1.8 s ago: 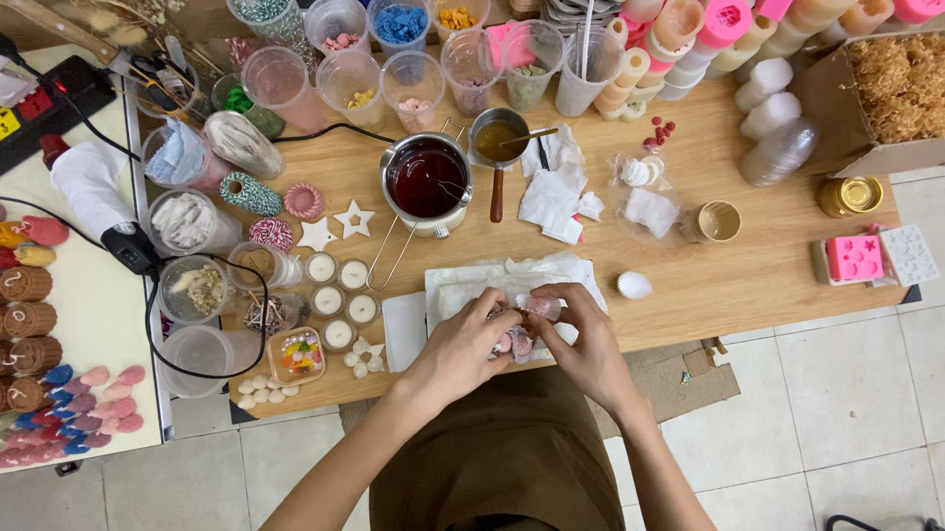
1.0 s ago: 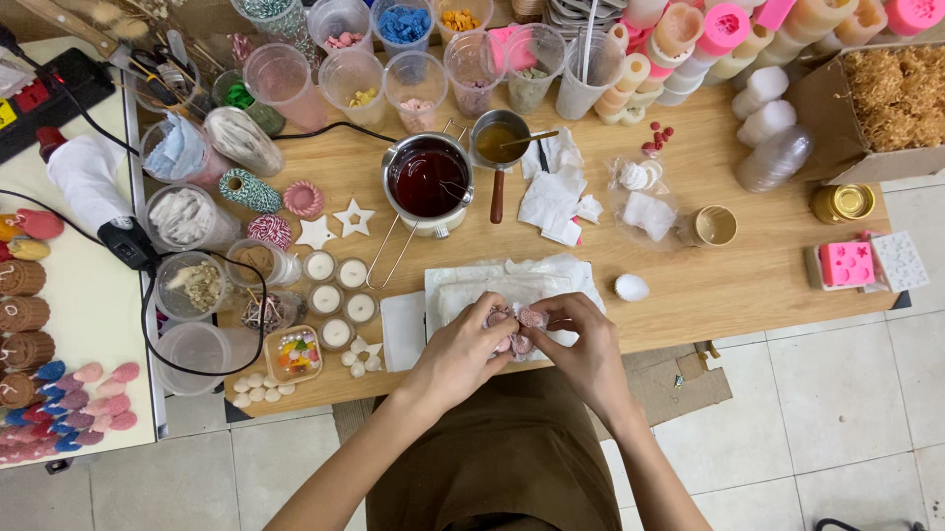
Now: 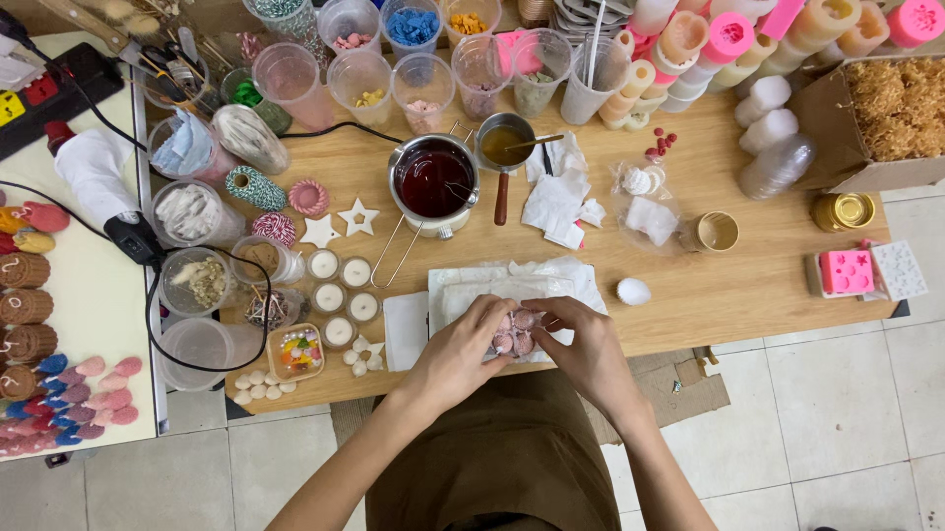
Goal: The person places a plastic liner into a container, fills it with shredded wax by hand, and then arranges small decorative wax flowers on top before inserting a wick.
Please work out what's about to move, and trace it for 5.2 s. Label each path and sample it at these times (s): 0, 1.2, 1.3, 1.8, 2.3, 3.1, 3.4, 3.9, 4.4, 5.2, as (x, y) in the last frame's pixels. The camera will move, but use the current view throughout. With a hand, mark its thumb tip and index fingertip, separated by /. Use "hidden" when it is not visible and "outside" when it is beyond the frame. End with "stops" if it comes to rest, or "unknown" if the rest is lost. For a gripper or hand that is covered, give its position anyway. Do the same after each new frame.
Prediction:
left hand: (509, 358)/(511, 302) (530, 364)/(488, 290) (535, 366)/(501, 289) (539, 350)/(522, 286) (544, 356)/(520, 283) (545, 355)/(529, 287) (549, 353)/(516, 279) (550, 360)/(523, 285) (514, 337)/(514, 303) (528, 331)/(540, 292)
right hand: (534, 332)/(527, 301) (546, 325)/(546, 303) (537, 328)/(539, 305) (539, 324)/(539, 310) (546, 328)/(542, 313) (562, 324)/(558, 314) (554, 324)/(551, 314) (547, 325)/(545, 309) (552, 335)/(555, 312) (537, 353)/(542, 333)

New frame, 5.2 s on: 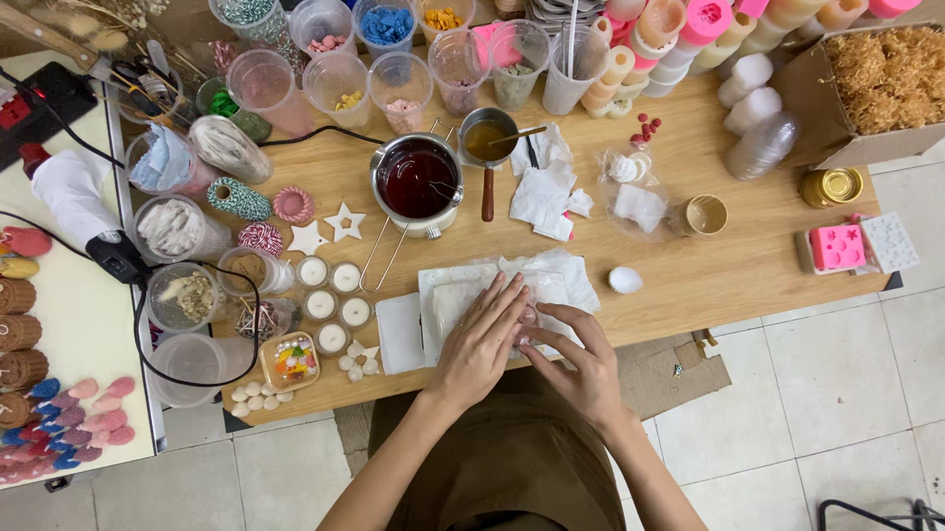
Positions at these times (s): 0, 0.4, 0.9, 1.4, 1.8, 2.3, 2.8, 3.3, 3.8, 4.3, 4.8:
left hand: (516, 326)/(526, 286) (517, 327)/(526, 285) (522, 334)/(508, 278) (505, 330)/(509, 285) (498, 327)/(496, 282) (486, 334)/(478, 294) (490, 335)/(490, 299) (494, 345)/(480, 306) (495, 342)/(474, 296) (534, 365)/(488, 284) (541, 342)/(528, 286)
right hand: (526, 348)/(529, 328) (524, 345)/(527, 327) (533, 331)/(535, 307) (532, 326)/(533, 307) (530, 324)/(530, 307) (517, 324)/(522, 297) (510, 322)/(511, 306) (507, 320)/(509, 305) (526, 310)/(522, 286) (530, 315)/(519, 284) (549, 335)/(534, 296)

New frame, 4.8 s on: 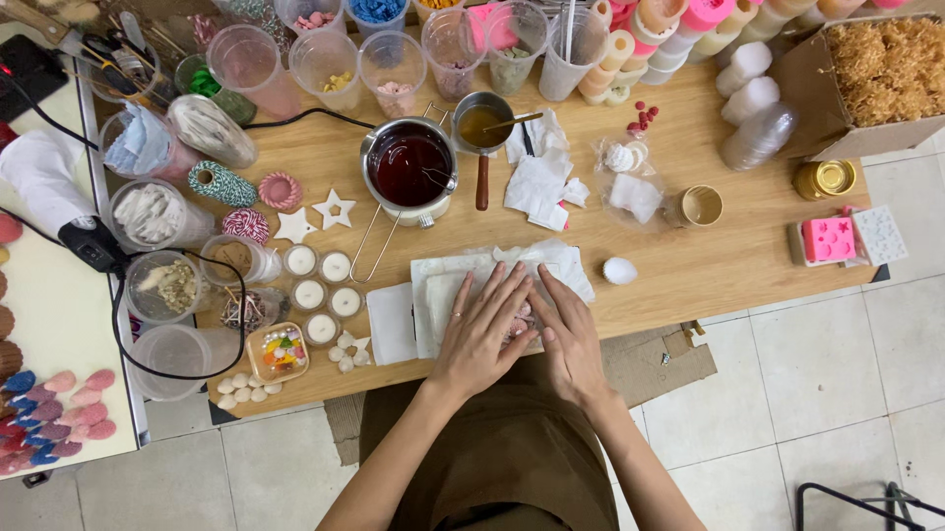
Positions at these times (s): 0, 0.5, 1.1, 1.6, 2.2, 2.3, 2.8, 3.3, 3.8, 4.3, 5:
left hand: (537, 331)/(525, 274) (530, 346)/(488, 269) (523, 334)/(497, 269) (532, 352)/(468, 249) (534, 347)/(502, 255) (535, 343)/(519, 262) (534, 339)/(514, 268) (498, 343)/(444, 266) (322, 367)/(316, 355) (319, 371)/(304, 357) (322, 367)/(313, 353)
right hand: (547, 325)/(531, 284) (547, 326)/(535, 277) (537, 324)/(527, 277) (573, 336)/(572, 269) (553, 339)/(548, 273) (548, 340)/(540, 275) (549, 336)/(540, 277) (496, 269)/(509, 227) (202, 250)/(186, 239) (203, 245)/(182, 233) (220, 235)/(207, 222)

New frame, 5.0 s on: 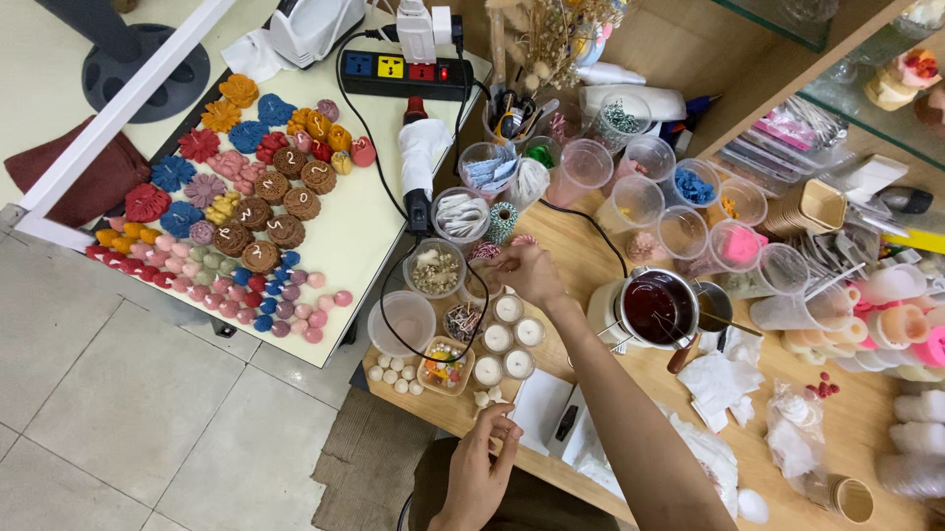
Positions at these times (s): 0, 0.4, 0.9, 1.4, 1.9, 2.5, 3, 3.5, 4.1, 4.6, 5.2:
small clear candle cup with pink wax: (681, 499) (681, 499) (681, 499) (688, 497) (692, 487) (698, 487) (705, 492) (701, 496) (706, 493) (718, 498) (718, 498)
wick with round brownish tab: (487, 265) (508, 267) (773, 434) (770, 528) (734, 489) (725, 491) (724, 494) (724, 494) (738, 478) stops
left hand: (519, 431)/(509, 412) (518, 436)/(513, 414) (630, 516)/(615, 455) outside/(699, 448) (701, 523)/(722, 434) (697, 518)/(721, 434) outside/(721, 441) outside/(716, 443) outside/(709, 440) (723, 509)/(722, 477) (726, 501)/(726, 487)
right hand: (493, 277)/(491, 263) (519, 262)/(518, 255) (787, 434)/(780, 411) outside/(782, 526) (750, 498)/(739, 473) (743, 490)/(737, 462) (769, 487)/(763, 462) (756, 503)/(751, 490) (763, 494)/(765, 483) (757, 494)/(760, 482) (754, 496)/(761, 485)

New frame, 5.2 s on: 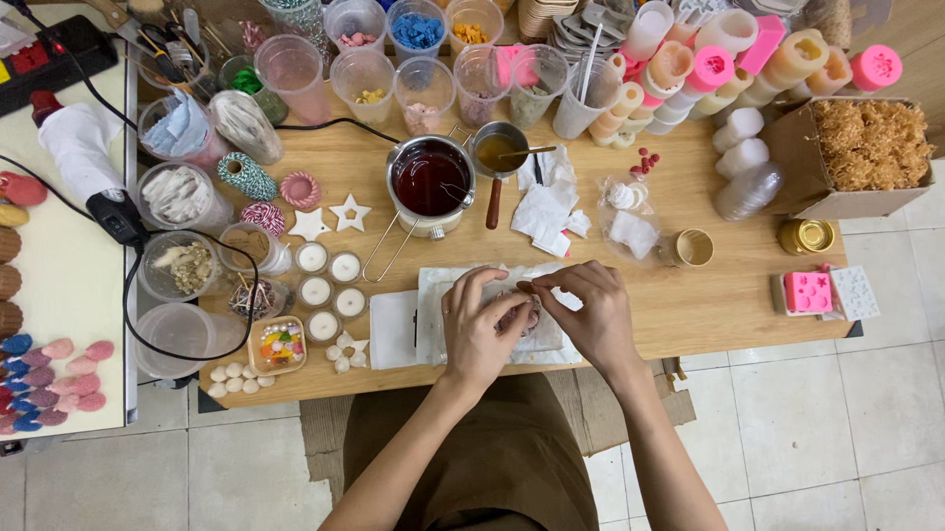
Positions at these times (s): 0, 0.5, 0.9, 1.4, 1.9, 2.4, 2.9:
left hand: (528, 310)/(523, 298) (525, 312)/(519, 304) (523, 309)/(519, 300) (536, 318)/(498, 268) (530, 334)/(500, 266) (539, 340)/(510, 269) (515, 288)/(516, 278)
right hand: (542, 293)/(542, 280) (542, 291)/(544, 282) (542, 287)/(542, 277) (541, 285)/(541, 274) (531, 282)/(527, 271) (530, 291)/(526, 277) (576, 280)/(577, 261)

